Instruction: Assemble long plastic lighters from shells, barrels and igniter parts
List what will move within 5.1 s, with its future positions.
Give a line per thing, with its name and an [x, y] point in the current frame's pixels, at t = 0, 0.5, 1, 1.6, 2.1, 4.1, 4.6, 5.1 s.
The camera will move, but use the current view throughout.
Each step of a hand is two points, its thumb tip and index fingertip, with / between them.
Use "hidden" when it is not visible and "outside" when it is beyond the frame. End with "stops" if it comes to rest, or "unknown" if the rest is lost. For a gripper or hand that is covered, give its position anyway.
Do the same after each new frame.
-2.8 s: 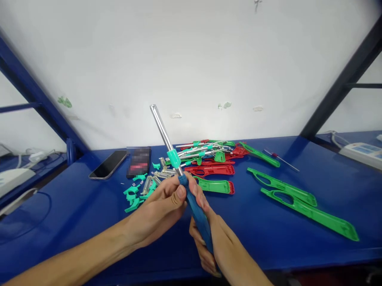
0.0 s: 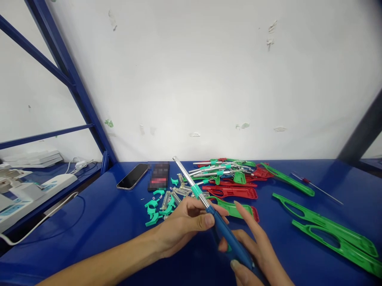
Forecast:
blue long lighter with metal barrel: [215, 216] [218, 221] [215, 215] [217, 216] [219, 220] hidden [224, 258] [225, 254]
left hand: [220, 222]/[231, 221] [222, 225]/[231, 211] [206, 188]/[212, 191] [210, 195]/[219, 202] [214, 202]/[223, 214] unknown

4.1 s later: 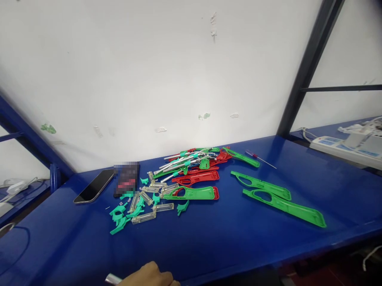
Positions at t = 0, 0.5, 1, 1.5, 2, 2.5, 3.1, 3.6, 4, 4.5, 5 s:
small screwdriver with purple and red handle: [259, 159] [259, 159] [259, 159] [262, 150] [291, 128] [277, 152] [254, 192] [249, 223] [242, 228] [261, 203] [246, 197]

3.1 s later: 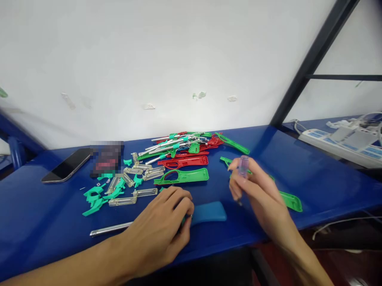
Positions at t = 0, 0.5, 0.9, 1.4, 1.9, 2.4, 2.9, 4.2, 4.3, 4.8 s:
small screwdriver with purple and red handle: [242, 178] [231, 207] [224, 211] [248, 189] [237, 183] [235, 184] [234, 184] [226, 190] stops
left hand: [185, 213]/[190, 218] [182, 217]/[188, 224] [183, 217]/[186, 222] [192, 208]/[194, 215] [212, 206]/[218, 205] [211, 206]/[217, 206] [212, 207]/[218, 206] [209, 210]/[217, 209] [208, 213]/[216, 210] [214, 220]/[218, 204]
right hand: [235, 172]/[231, 172] [212, 213]/[212, 200] [212, 213]/[209, 206] [236, 183]/[229, 191] [239, 171]/[235, 174] [237, 170]/[234, 174] [236, 172]/[231, 176] [224, 180]/[217, 183] [223, 182]/[216, 184] [223, 183]/[210, 175]

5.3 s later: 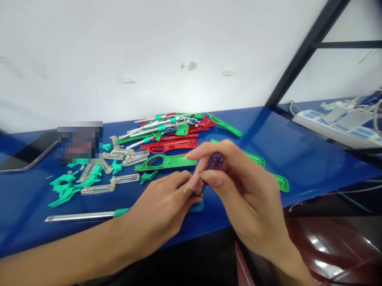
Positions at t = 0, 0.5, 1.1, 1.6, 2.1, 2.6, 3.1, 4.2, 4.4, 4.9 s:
small screwdriver with purple and red handle: [207, 179] [206, 176] [205, 177] [202, 178] [199, 181] [201, 178] [199, 175] [196, 184] stops
left hand: [198, 189]/[201, 193] [196, 196]/[202, 195] [199, 207]/[202, 198] [200, 205]/[204, 197] [201, 204]/[206, 197] [201, 205]/[207, 193] [201, 206]/[202, 198] [201, 205]/[203, 200] [201, 205]/[202, 202] [201, 206]/[206, 196]
right hand: [203, 170]/[187, 160] [207, 167]/[194, 152] [206, 169]/[194, 152] [196, 179]/[188, 168] [186, 186]/[177, 182] [195, 174]/[183, 163] [207, 170]/[189, 161] [201, 182]/[195, 185] [203, 181]/[191, 170] [199, 182]/[190, 174]

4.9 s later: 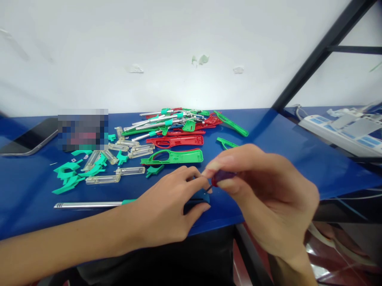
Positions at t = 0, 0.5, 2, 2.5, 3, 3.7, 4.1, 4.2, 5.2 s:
small screwdriver with purple and red handle: [215, 180] [218, 174] [214, 178] [213, 177] [216, 184] [214, 184] [212, 185] [210, 184] [213, 170]
right hand: [216, 178]/[217, 169] [216, 174]/[234, 148] [210, 175]/[204, 163] [215, 170]/[217, 152] [204, 184]/[207, 166] [213, 179]/[219, 179] [202, 186]/[204, 180] [206, 185]/[202, 179] [210, 171]/[199, 156]

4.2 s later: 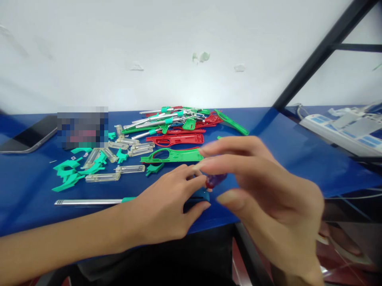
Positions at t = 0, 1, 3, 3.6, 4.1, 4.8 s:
small screwdriver with purple and red handle: [211, 182] [216, 167] [212, 192] [219, 178] [262, 152] [214, 153]
right hand: [206, 183]/[203, 177] [210, 169]/[200, 154] [210, 193]/[196, 185] [211, 175]/[215, 172] [275, 164]/[279, 144] [213, 174]/[209, 171]

